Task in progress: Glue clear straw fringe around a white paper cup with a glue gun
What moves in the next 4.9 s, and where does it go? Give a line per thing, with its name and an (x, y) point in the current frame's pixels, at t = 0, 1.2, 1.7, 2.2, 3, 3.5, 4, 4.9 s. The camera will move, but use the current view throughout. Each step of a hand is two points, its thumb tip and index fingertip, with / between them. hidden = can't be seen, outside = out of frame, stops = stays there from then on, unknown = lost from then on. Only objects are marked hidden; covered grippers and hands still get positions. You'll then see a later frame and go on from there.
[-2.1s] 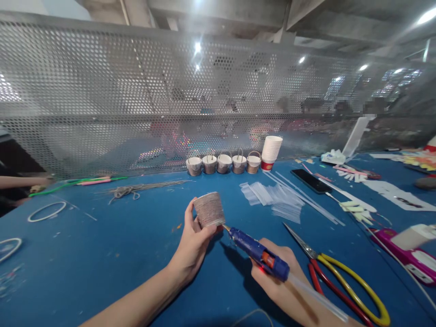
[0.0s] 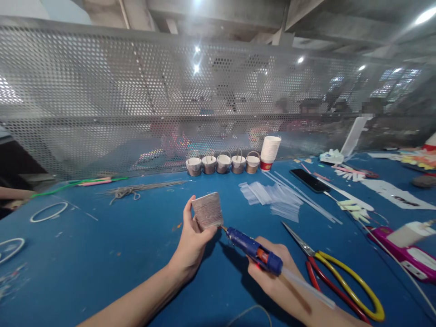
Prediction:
twine-wrapped paper cup: (208, 211) (208, 210) (208, 210) (208, 210) (203, 206) (179, 185) (185, 191) (194, 204)
blue hot glue gun: (255, 251) (257, 252) (256, 251) (255, 250) (267, 233) (260, 239) (258, 234) (272, 224)
left hand: (219, 224)/(194, 198) (219, 224)/(194, 196) (218, 225)/(194, 197) (217, 224)/(195, 196) (208, 213)/(191, 193) (187, 192)/(168, 178) (195, 198)/(179, 181) (190, 208)/(196, 206)
right hand: (256, 260)/(258, 267) (257, 261)/(257, 268) (257, 262)/(259, 267) (257, 261)/(258, 267) (255, 239)/(258, 250) (250, 248)/(244, 254) (249, 251)/(245, 246) (261, 238)/(256, 231)

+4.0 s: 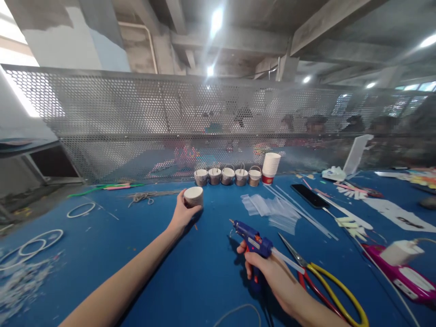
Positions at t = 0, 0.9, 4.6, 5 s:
blue hot glue gun: (253, 239) (265, 231) (270, 206) (250, 186)
left hand: (201, 205)/(188, 189) (197, 212)/(202, 211) outside outside
right hand: (244, 252)/(241, 249) (254, 241)/(252, 236) (260, 211)/(260, 217) (243, 189)/(245, 192)

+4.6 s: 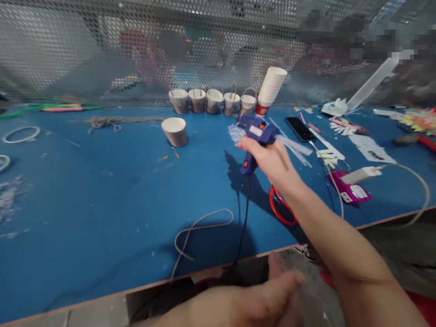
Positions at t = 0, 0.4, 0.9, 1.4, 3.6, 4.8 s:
twine-wrapped paper cup: (175, 132) (175, 132) (175, 132) (175, 132) (201, 171) (176, 162)
blue hot glue gun: (255, 133) (235, 111) (222, 140) (219, 143) stops
left hand: (260, 311)/(277, 298) (191, 319)/(208, 310) (170, 298)/(189, 282) (178, 260)/(190, 253) (202, 185)/(202, 166) (169, 170)/(168, 143)
right hand: (242, 138)/(241, 145) (225, 115)/(227, 120) (220, 147)/(225, 144) (170, 146)/(182, 124) (189, 182)/(196, 155) (195, 181)/(196, 157)

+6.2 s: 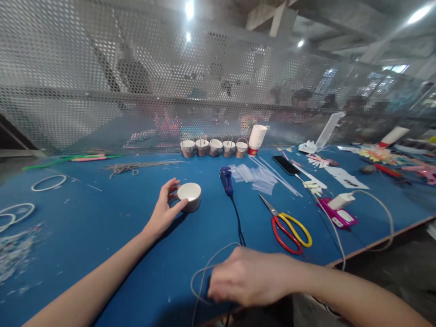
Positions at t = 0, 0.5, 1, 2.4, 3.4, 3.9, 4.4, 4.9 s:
twine-wrapped paper cup: (189, 197) (189, 197) (188, 197) (189, 198) (189, 198) (189, 198) (189, 198) (194, 187)
blue hot glue gun: (226, 180) (226, 180) (226, 180) (226, 180) (231, 172) (239, 177) stops
clear straw fringe piece: hidden hidden hidden (246, 173) (221, 241) (207, 225) (207, 220) (225, 201)
left hand: (186, 197)/(176, 179) (186, 198)/(177, 179) (182, 196)/(174, 179) (211, 195)/(217, 181) (214, 236)/(220, 243) (201, 225)/(204, 230) (193, 213)/(189, 202) (195, 191)/(182, 166)

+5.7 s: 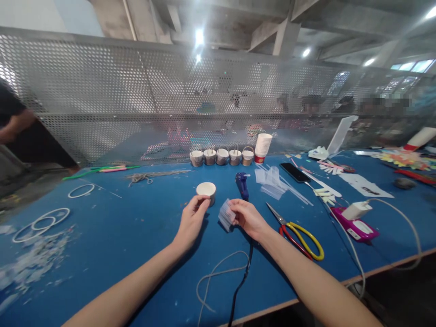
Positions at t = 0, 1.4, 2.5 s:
clear straw fringe piece: (227, 215) (219, 218) (203, 226)
left hand: (207, 200)/(209, 199) (222, 211)/(217, 209) (205, 222)/(203, 219)
right hand: (229, 208)/(230, 206) (232, 199)/(230, 201) (231, 199)/(230, 209)

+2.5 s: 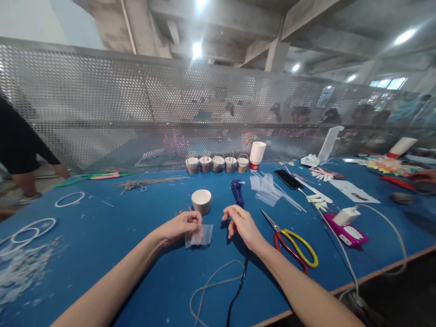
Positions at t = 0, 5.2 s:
left hand: (201, 231)/(198, 228) (185, 157)/(185, 157)

